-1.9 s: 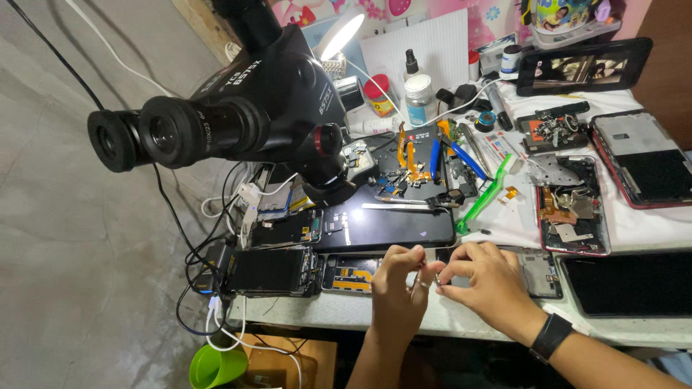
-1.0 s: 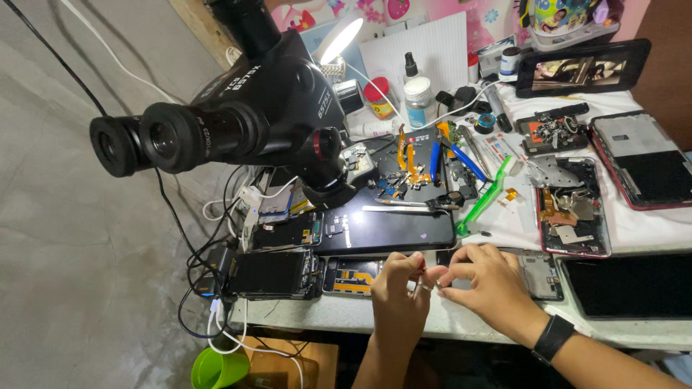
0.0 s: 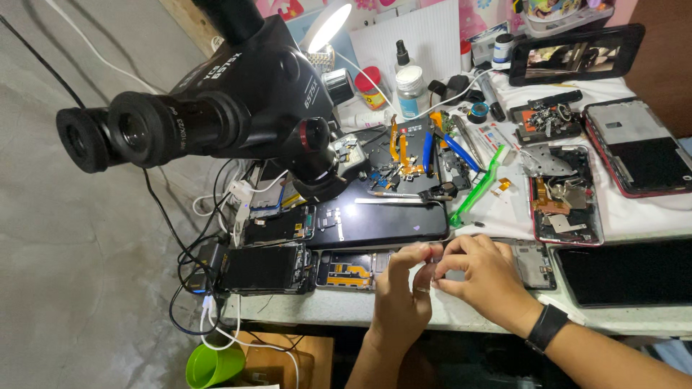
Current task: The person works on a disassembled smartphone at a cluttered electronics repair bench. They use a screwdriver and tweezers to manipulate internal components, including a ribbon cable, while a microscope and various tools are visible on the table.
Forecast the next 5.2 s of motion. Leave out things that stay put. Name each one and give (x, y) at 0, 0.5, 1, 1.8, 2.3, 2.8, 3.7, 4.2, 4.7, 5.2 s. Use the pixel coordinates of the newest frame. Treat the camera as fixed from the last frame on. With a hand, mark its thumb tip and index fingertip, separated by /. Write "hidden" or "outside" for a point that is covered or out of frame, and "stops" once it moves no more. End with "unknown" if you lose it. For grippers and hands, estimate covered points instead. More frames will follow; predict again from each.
red-capped precision screwdriver: (432, 269) (422, 274) (432, 268) (429, 266) (429, 274) (422, 266) (408, 263) (403, 250) (413, 251) (409, 251)
left hand: (431, 267)/(424, 254) (431, 262)/(415, 251) (433, 271)/(421, 258) (439, 272)/(422, 254) (436, 268)/(420, 253) (426, 266)/(407, 249) (414, 260)/(384, 246) (406, 247)/(373, 236) (416, 249)/(384, 239) (408, 248)/(377, 239)
right hand: (438, 284)/(439, 275) (436, 285)/(434, 272) (440, 284)/(438, 274) (439, 284)/(439, 274) (440, 284)/(437, 272) (441, 289)/(435, 275) (433, 289)/(434, 279) (449, 268)/(447, 268) (445, 267)/(437, 254) (446, 267)/(434, 251)

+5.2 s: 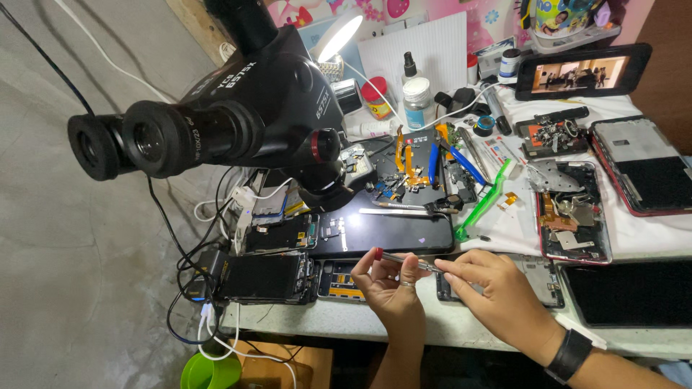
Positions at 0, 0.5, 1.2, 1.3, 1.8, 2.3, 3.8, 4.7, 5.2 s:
red-capped precision screwdriver: (412, 263) (399, 258) (399, 263) (398, 264) (398, 265) (398, 264) (406, 265) (404, 273) (403, 281)
phone screen frame with orange ribbon cable: (519, 278) (519, 278) (492, 284) (492, 289) (497, 291) (507, 292) (513, 282) (513, 285) (510, 291)
left hand: (412, 260)/(380, 249) (394, 256)/(366, 248) (395, 259)/(366, 252) (394, 259)/(365, 253) (391, 260)/(362, 253) (391, 258)/(362, 250) (399, 256)/(371, 237) (401, 260)/(375, 241) (402, 262)/(381, 243)
right hand: (450, 280)/(438, 264) (478, 287)/(473, 250) (510, 318)/(510, 257) (507, 324)/(513, 262) (523, 301)/(523, 262) (529, 268)/(518, 262) (532, 256)/(525, 253) (549, 263)/(538, 256) (562, 275)/(550, 268)

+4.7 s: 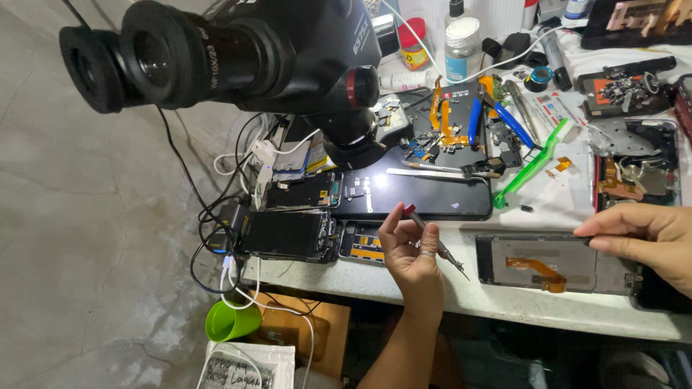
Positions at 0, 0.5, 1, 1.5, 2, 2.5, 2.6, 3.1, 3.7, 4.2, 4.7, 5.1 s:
red-capped precision screwdriver: (436, 242) (433, 251) (428, 239) (427, 231) (472, 250) (496, 258) (475, 228) (437, 194) (443, 198) (443, 195) (447, 195) (449, 195)
phone screen frame with orange ribbon cable: (557, 263) (550, 269) (557, 267) (537, 278) (546, 282) stops
left hand: (434, 228)/(406, 206) (434, 230)/(412, 209) (434, 229)/(416, 207) (435, 228)/(415, 208) (468, 241)/(436, 227) (484, 265)/(488, 256) (462, 233)/(469, 229) (418, 194)/(429, 183) (435, 199)/(441, 190) (428, 200)/(439, 186) (436, 204)/(445, 200) (436, 200)/(446, 193)
right hand: (597, 242)/(584, 233) (610, 256)/(595, 248) (601, 246)/(585, 237) (542, 261)/(545, 243) (492, 280)/(492, 259) (520, 272)/(517, 244) (528, 266)/(522, 220) (534, 254)/(528, 229) (543, 255)/(554, 249) (604, 221)/(610, 212) (593, 187)/(586, 177) (597, 186)/(599, 176)

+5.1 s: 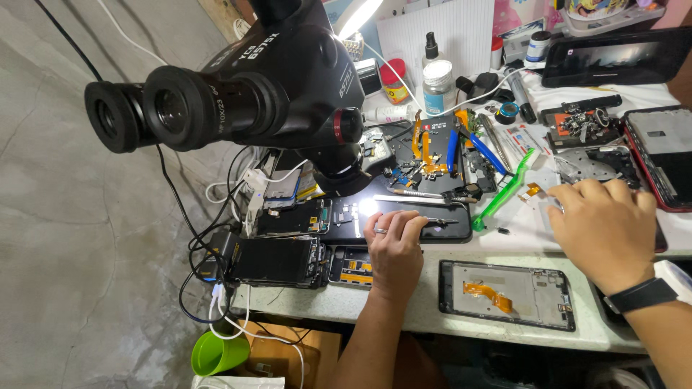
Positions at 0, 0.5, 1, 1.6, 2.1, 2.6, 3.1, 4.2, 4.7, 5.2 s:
phone screen frame with orange ribbon cable: (505, 294) (505, 294) (505, 294) (505, 294) (505, 294) (489, 304) (492, 311) stops
thin metal pry tool: (556, 200) (555, 185) (555, 169) (499, 269) (440, 274) (395, 307) (408, 313) (435, 344) (448, 355) (455, 353)
left hand: (414, 225)/(423, 219) (419, 227)/(425, 220) (424, 229)/(428, 223) (471, 252)/(479, 239) (476, 278)/(470, 270) (425, 304)/(419, 296) (436, 305)/(430, 301) (455, 311)/(448, 314) (458, 322)/(456, 316) (461, 322)/(461, 311)
right hand: (558, 208)/(559, 199) (553, 196)/(552, 199) (562, 192)/(570, 183) (509, 273)/(502, 245) (495, 286)/(495, 285) (489, 318)/(480, 267) (484, 331)/(484, 281) (485, 330)/(490, 279) (487, 340)/(477, 278) (486, 340)/(467, 283)

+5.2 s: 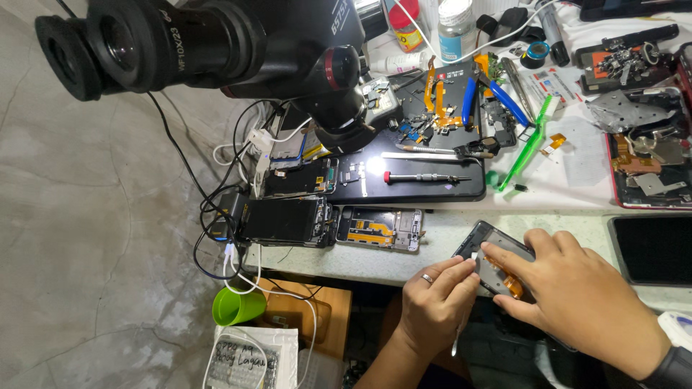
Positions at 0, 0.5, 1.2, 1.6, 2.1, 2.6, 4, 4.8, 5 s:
phone screen frame with orange ribbon cable: (507, 272) (507, 273) (513, 285) (513, 286) (514, 286) (516, 285) (541, 269) (547, 273) (547, 274)
thin metal pry tool: (463, 311) (467, 311) (468, 301) (474, 306) (478, 302) (479, 281) (436, 218) (440, 230) (441, 229)
left hand: (474, 283)/(474, 273) (475, 285)/(475, 277) (476, 283)/(482, 266) (485, 286)/(490, 269) (490, 287)/(491, 274) (485, 288)/(483, 284) (455, 218)/(435, 208) (457, 228)/(439, 222) (458, 227)/(439, 221)
right hand: (502, 303)/(485, 245) (504, 303)/(484, 245) (502, 313)/(498, 247) (504, 315)/(496, 251) (504, 314)/(497, 251) (509, 314)/(503, 255) (517, 287)/(542, 198) (512, 277)/(570, 196) (525, 272)/(575, 207)

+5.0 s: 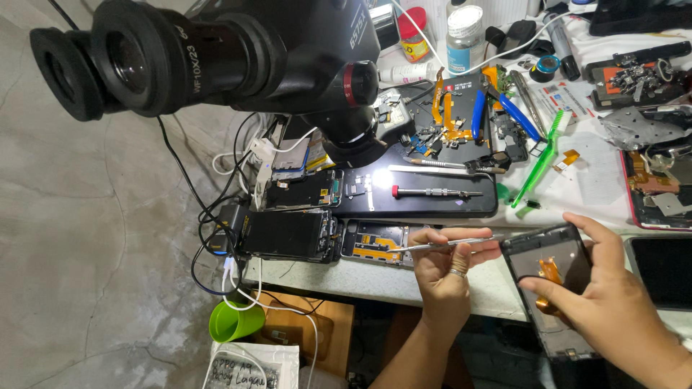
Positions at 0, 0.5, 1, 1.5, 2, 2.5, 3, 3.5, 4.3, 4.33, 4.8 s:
phone screen frame with orange ribbon cable: (555, 291) (562, 306) (561, 308) (561, 311) (553, 312) (553, 312) (554, 313) (552, 316) (549, 313) (549, 313) (560, 309)
thin metal pry tool: (447, 244) (466, 249) (484, 254) (501, 254) (500, 248) (505, 255) (520, 257) (519, 241) (518, 245) (518, 245) (486, 251)
left hand: (464, 242)/(444, 235) (476, 251)/(458, 241) (499, 261)/(476, 244) (523, 266)/(494, 240) (518, 258)/(492, 238) (534, 269)/(506, 246) (545, 269)/(521, 250) (544, 260)/(523, 236) (542, 260)/(520, 238) (541, 260)/(519, 238) (500, 256)/(475, 240)
right hand: (532, 288)/(581, 221) (553, 297)/(553, 274) (550, 302)/(551, 281) (547, 304)/(546, 280) (545, 312)/(543, 287) (543, 310)/(531, 280) (541, 308)/(535, 285) (541, 308)/(530, 279) (537, 310)/(527, 280) (538, 310)/(527, 279) (556, 298)/(548, 278)

